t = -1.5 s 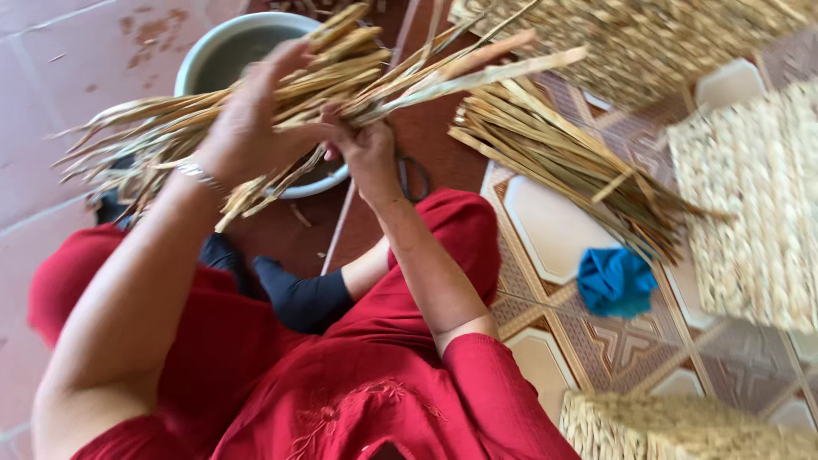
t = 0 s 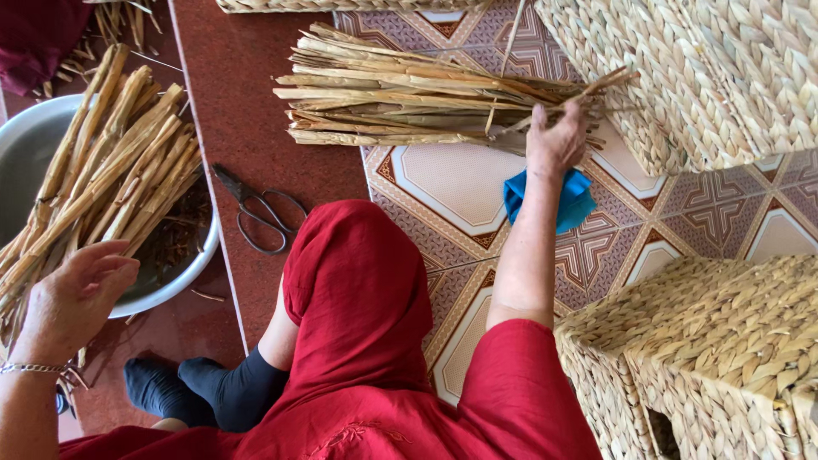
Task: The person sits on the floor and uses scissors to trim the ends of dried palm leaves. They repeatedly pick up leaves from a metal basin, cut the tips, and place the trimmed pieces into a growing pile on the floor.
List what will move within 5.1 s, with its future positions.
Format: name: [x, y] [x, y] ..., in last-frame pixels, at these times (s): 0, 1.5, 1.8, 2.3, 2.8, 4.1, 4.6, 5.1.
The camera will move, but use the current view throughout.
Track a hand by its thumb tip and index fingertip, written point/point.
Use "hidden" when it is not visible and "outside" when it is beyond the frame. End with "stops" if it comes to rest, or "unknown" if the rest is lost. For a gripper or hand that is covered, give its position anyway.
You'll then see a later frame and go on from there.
black metal scissors: [256, 207] [256, 207] [256, 207] [256, 207] [256, 207] [197, 183] [159, 238] [178, 237]
dried palm leaf: hidden hidden hidden hidden [226, 227] [202, 281] [214, 283] [210, 290]
left hand: [129, 271]/[119, 247] [145, 265]/[137, 256] [139, 221]/[140, 220] [161, 223]/[153, 221] [230, 262]/[215, 250] [166, 182]/[174, 172] [186, 193]/[193, 190] [186, 197]/[194, 199]
right hand: [540, 106]/[566, 102] [441, 105]/[445, 88] [339, 121]/[344, 117] [280, 182]/[288, 170] [216, 188]/[214, 181] [244, 180]/[257, 152] [220, 238]/[213, 183] [225, 230]/[223, 199]

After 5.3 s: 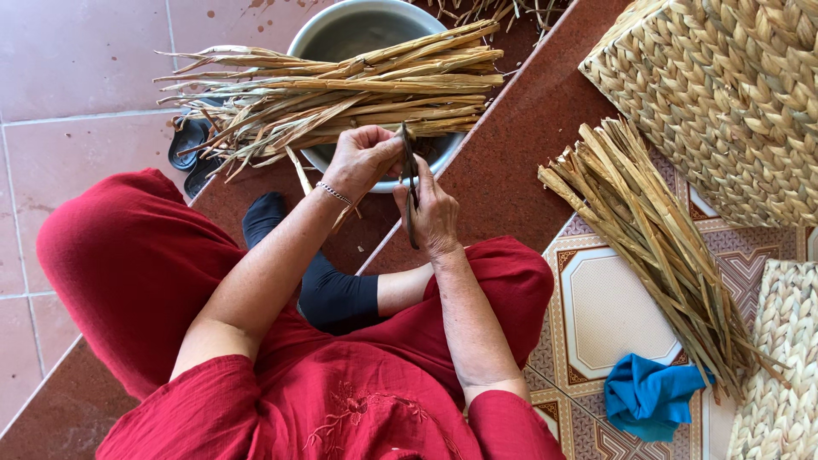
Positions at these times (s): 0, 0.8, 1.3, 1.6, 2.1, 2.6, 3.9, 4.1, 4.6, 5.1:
black metal scissors: [410, 179] [433, 166] [562, 198] [596, 214] [494, 173] [413, 200] [399, 219] [394, 212] [630, 258] [587, 253]
dried palm leaf: [345, 204] [355, 194] [457, 172] [456, 203] [367, 231] [367, 238] [345, 200] [336, 191] [707, 273] hidden
left hand: [400, 141]/[400, 147] [424, 160]/[418, 134] [323, 130]/[332, 134] [343, 122]/[346, 117] [372, 140]/[371, 139] [375, 151]/[377, 154] [251, 87]/[263, 85] [223, 80]/[234, 74] [253, 98]/[248, 81] [329, 130]/[328, 116]
right hand: [398, 183]/[418, 154] [427, 160]/[444, 149] [575, 177]/[579, 170] [589, 193]/[604, 191] [482, 154]/[497, 169] [405, 189]/[407, 172] [401, 217]/[393, 204] [393, 209]/[392, 199] [635, 229]/[625, 234] [619, 247]/[603, 235]

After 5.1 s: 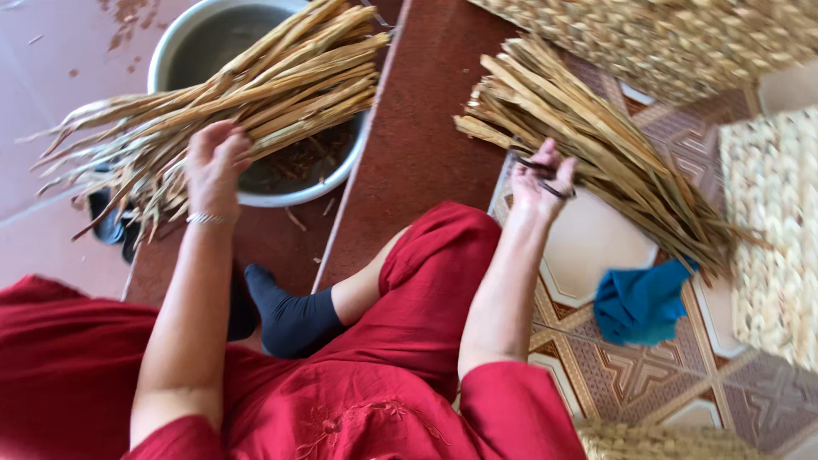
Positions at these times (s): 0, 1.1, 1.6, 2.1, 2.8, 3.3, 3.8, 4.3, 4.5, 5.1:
black metal scissors: [543, 172] [406, 112] [388, 114] [356, 141] [344, 155] [343, 155] [366, 129] [497, 112] [502, 105] [382, 131]
dried palm leaf: hidden [306, 159] [268, 205] [267, 212] [260, 213] [256, 219] [252, 212] [349, 165] [350, 168] [325, 205]
left hand: [237, 138]/[232, 124] [310, 173]/[301, 170] [335, 152]/[323, 125] [313, 112]/[319, 109] [308, 116]/[314, 121] [315, 126]/[317, 129] [337, 131]/[328, 115] [236, 156]/[253, 156] [233, 141]/[240, 132] [277, 140]/[279, 134]
right hand: [583, 153]/[563, 146] [384, 104]/[392, 97] [360, 126]/[363, 106] [333, 142]/[341, 113] [325, 155]/[340, 132] [325, 151]/[340, 135] [342, 139]/[340, 121] [484, 95]/[478, 97] [475, 93]/[488, 89] [384, 120]/[362, 121]

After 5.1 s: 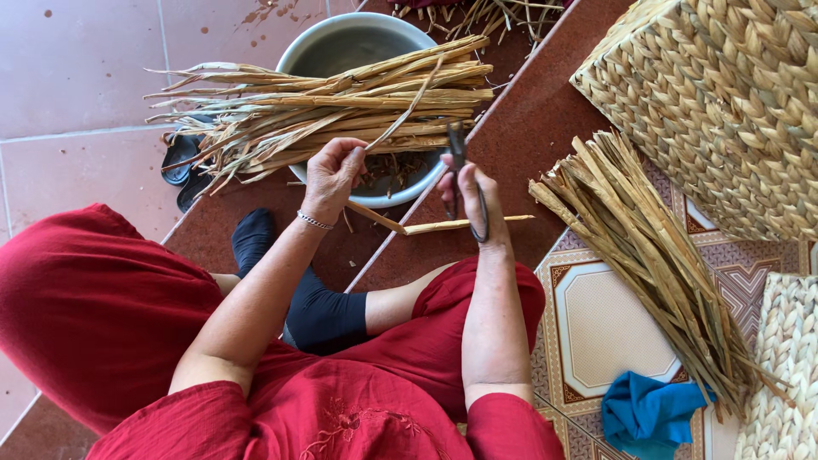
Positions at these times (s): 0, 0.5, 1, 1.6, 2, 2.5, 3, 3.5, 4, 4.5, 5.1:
black metal scissors: [461, 176] [446, 174] [400, 205] [657, 272] [638, 312] [637, 300] [543, 199] [499, 165] [458, 165] [456, 165] [407, 180]
dried palm leaf: [390, 224] [391, 221] [375, 202] [797, 292] [707, 300] [660, 272] [660, 272] [660, 272] [660, 272] [660, 272] hidden
dried palm leaf: hidden hidden hidden hidden hidden hidden hidden [388, 184] [341, 216] [337, 215] [314, 224]
left hand: [362, 151]/[366, 147] [358, 162]/[361, 160] [299, 118]/[308, 120] [322, 125]/[323, 115] [346, 138]/[340, 126] [375, 150]/[377, 140] [368, 144]/[374, 132] [384, 190]/[386, 181] [419, 179]/[418, 159] [414, 164]/[420, 161] [394, 141]/[394, 142]
right hand: [471, 169]/[445, 161] [441, 169]/[431, 163] [381, 225]/[397, 199] [690, 254]/[673, 249] [686, 297]/[668, 280] [681, 318]/[658, 295] [550, 181]/[541, 176] [482, 154]/[490, 146] [428, 167]/[442, 154] [427, 167]/[437, 154] [387, 186]/[416, 152]

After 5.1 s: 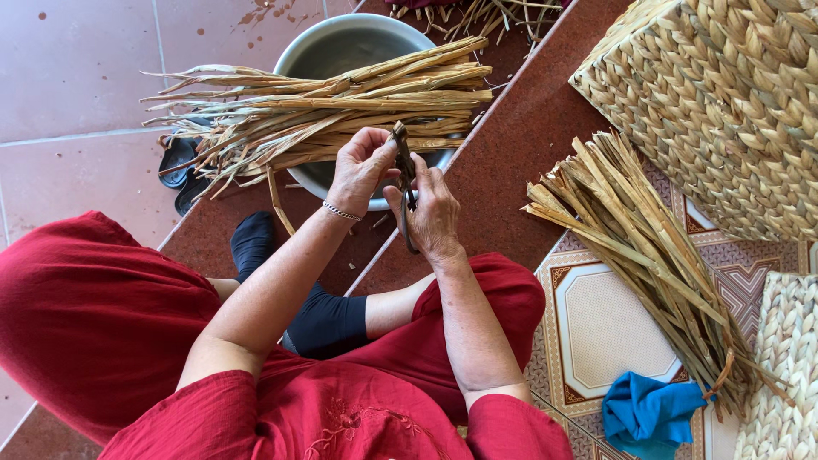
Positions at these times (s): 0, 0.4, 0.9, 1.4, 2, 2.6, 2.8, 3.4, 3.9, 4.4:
black metal scissors: [406, 181] [406, 182] [409, 182] [432, 166] [574, 196] [523, 171] [440, 186] [422, 186] [423, 187] [529, 180]
dried palm leaf: [313, 226] [307, 230] [297, 230] [326, 218] [437, 190] [395, 208] [393, 208] [394, 210] [393, 199] [404, 150]
left hand: [393, 141]/[394, 143] [392, 142]/[396, 141] [395, 153]/[398, 154] [414, 165]/[413, 150] [296, 142]/[308, 146] [365, 149]/[369, 145] [369, 153]/[371, 150] [366, 149]/[369, 148] [304, 123]/[310, 126] [305, 112]/[292, 72]
right hand: [386, 187]/[416, 153] [389, 183]/[414, 160] [395, 178]/[411, 158] [408, 170]/[416, 159] [567, 179]/[561, 179] [514, 157]/[517, 150] [432, 180]/[419, 167] [407, 181]/[412, 182] [430, 202]/[429, 184] [509, 164]/[520, 162]

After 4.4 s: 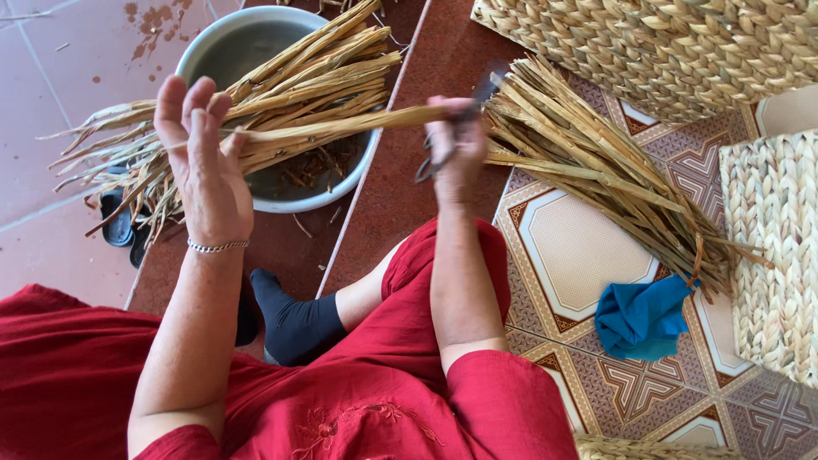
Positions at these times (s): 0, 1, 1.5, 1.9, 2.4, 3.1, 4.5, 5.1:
black metal scissors: [458, 121] [591, 183] [559, 153] [417, 124] [424, 105] [378, 127] [342, 159] [343, 154]
dried palm leaf: hidden hidden hidden [222, 167] [261, 192] [248, 221] [238, 217] [232, 220]
left hand: [195, 117]/[171, 80] [280, 120]/[279, 111] [284, 114]/[279, 104] [272, 135]/[272, 131] [297, 185]/[296, 174] [343, 143]/[337, 139] [312, 121]/[317, 128] [315, 126]/[320, 131]
right hand: [433, 112]/[443, 106] [589, 155]/[592, 166] [553, 127]/[554, 133] [412, 105]/[405, 105] [400, 108]/[415, 90] [358, 142]/[368, 111] [320, 154]/[336, 140] [330, 150]/[336, 145]

